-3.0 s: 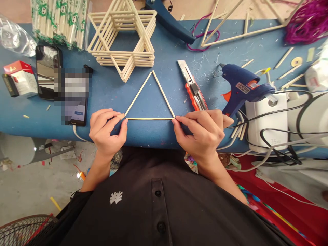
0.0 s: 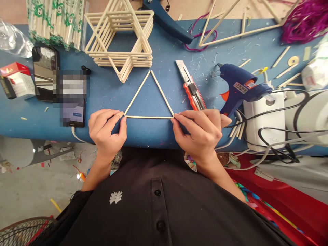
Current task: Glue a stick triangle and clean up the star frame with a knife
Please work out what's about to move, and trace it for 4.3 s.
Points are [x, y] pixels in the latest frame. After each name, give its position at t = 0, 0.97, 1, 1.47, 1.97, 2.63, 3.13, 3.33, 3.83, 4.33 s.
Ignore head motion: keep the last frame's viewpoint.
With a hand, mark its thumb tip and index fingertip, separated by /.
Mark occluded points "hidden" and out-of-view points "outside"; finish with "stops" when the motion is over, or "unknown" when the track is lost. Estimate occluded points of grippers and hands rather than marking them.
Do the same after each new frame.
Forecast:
orange utility knife: [191, 87] [189, 91] [188, 92] outside [281, 52] stops
blue hot glue gun: [240, 82] [240, 82] [240, 82] [240, 82] [240, 82] [239, 84] [225, 113] [218, 126] [213, 130] [212, 129]
left hand: [123, 118]/[125, 116] [123, 120]/[122, 114] [123, 120]/[122, 114] [123, 119]/[121, 113] [123, 119]/[120, 114] [164, 142]/[162, 121] [167, 144]/[165, 118] stops
right hand: [175, 117]/[174, 118] [194, 110]/[195, 105] [195, 111]/[194, 106] outside [297, 102]/[293, 92] [215, 97]/[220, 100] unknown

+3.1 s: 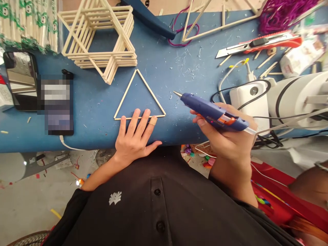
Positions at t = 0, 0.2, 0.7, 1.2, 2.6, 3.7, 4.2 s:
blue hot glue gun: [212, 107] [206, 121] [202, 125] [201, 125] [200, 127] [199, 126] [200, 124]

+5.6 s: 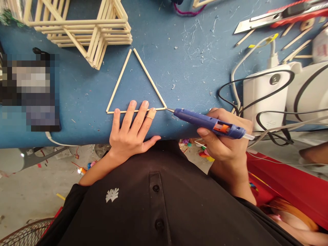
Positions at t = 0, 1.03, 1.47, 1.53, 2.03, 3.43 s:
blue hot glue gun: [208, 122] [212, 117] [212, 116] [212, 116] [207, 54] outside
left hand: [161, 139]/[154, 108] [161, 139]/[155, 109] [157, 146]/[151, 122] [151, 145]/[145, 122] [122, 125]/[104, 89] [131, 119]/[119, 69]
right hand: [191, 129]/[202, 129] [198, 126]/[197, 122] [197, 124]/[196, 121] [197, 123]/[196, 120] [185, 64]/[179, 67] [147, 16]/[162, 41]

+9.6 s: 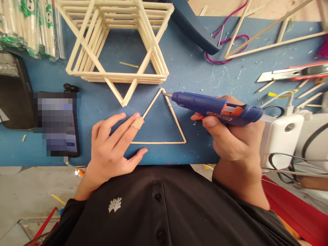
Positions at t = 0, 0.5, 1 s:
left hand: [140, 144]/[145, 118] [135, 142]/[140, 125] [136, 141]/[140, 126]

